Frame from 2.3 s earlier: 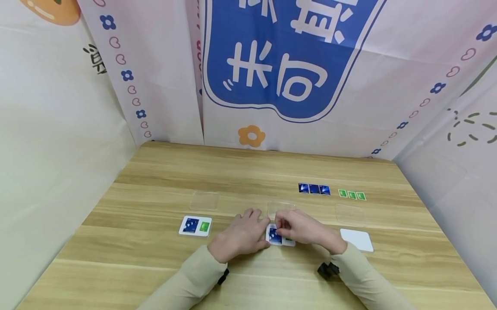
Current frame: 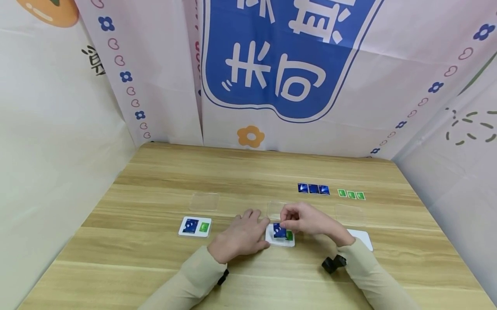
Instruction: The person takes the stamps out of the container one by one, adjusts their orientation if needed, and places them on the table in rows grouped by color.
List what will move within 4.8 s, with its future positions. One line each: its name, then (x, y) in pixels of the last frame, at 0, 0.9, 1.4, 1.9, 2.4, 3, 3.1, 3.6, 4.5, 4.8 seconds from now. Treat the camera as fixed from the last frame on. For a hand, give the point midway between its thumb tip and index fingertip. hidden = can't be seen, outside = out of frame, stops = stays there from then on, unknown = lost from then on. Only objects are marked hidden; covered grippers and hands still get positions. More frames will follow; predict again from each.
blue stamp: (280, 231) (282, 225) (282, 222) (281, 219) (282, 215) (283, 209) (284, 208) (285, 204) (289, 194) (290, 192)
right hand: (274, 225) (277, 220) (277, 217) (277, 213) (277, 209) (279, 203) (280, 202) (281, 198) (284, 189) (285, 187)

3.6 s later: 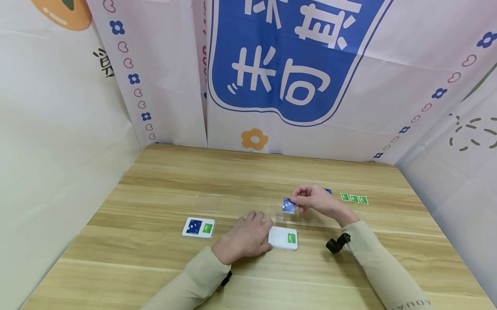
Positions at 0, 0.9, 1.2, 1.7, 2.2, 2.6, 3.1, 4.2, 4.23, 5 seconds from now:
blue stamp: (289, 206) (292, 197) (293, 194) (292, 190) (291, 185) (292, 185) (292, 188) stops
right hand: (285, 200) (288, 192) (289, 189) (288, 185) (287, 181) (287, 181) (286, 182) (289, 184) stops

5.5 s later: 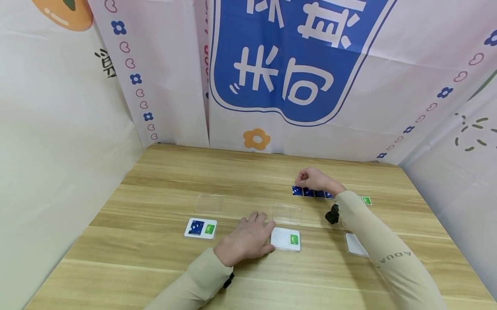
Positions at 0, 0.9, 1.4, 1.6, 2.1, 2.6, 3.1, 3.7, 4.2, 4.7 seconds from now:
right hand: (291, 185) (290, 185) (290, 185) (289, 187) (287, 195) (286, 203) (287, 216) (286, 224) (286, 232) (287, 233)

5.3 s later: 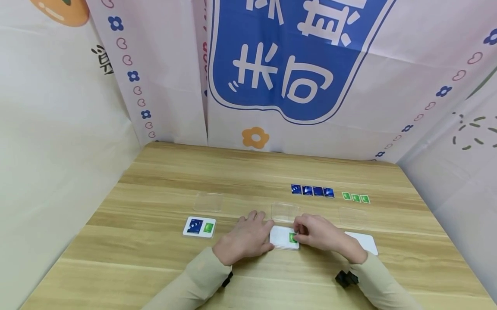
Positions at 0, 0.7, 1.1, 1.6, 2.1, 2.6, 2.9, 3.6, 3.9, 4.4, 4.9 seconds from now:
green stamp: (293, 238) (293, 238) (293, 238) (293, 238) (293, 239) (292, 237) (293, 236) (298, 231) (299, 229) (303, 226) (307, 223)
right hand: (287, 235) (287, 235) (288, 236) (288, 234) (288, 235) (288, 235) (289, 234) (293, 228) (294, 226) (297, 222) (301, 219)

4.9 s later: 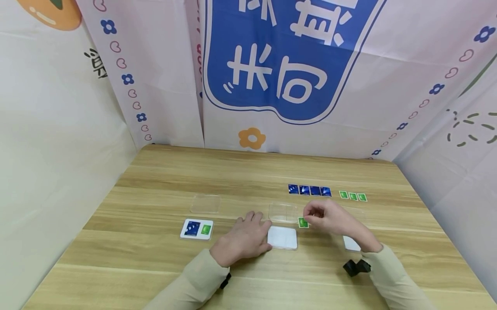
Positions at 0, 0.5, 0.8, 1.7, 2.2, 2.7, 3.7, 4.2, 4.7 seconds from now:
green stamp: (304, 223) (309, 218) (311, 217) (320, 211) (326, 208) (333, 205) (346, 202) (352, 199) (358, 197)
right hand: (298, 219) (304, 215) (306, 213) (315, 208) (321, 205) (327, 202) (341, 197) (347, 195) (352, 192)

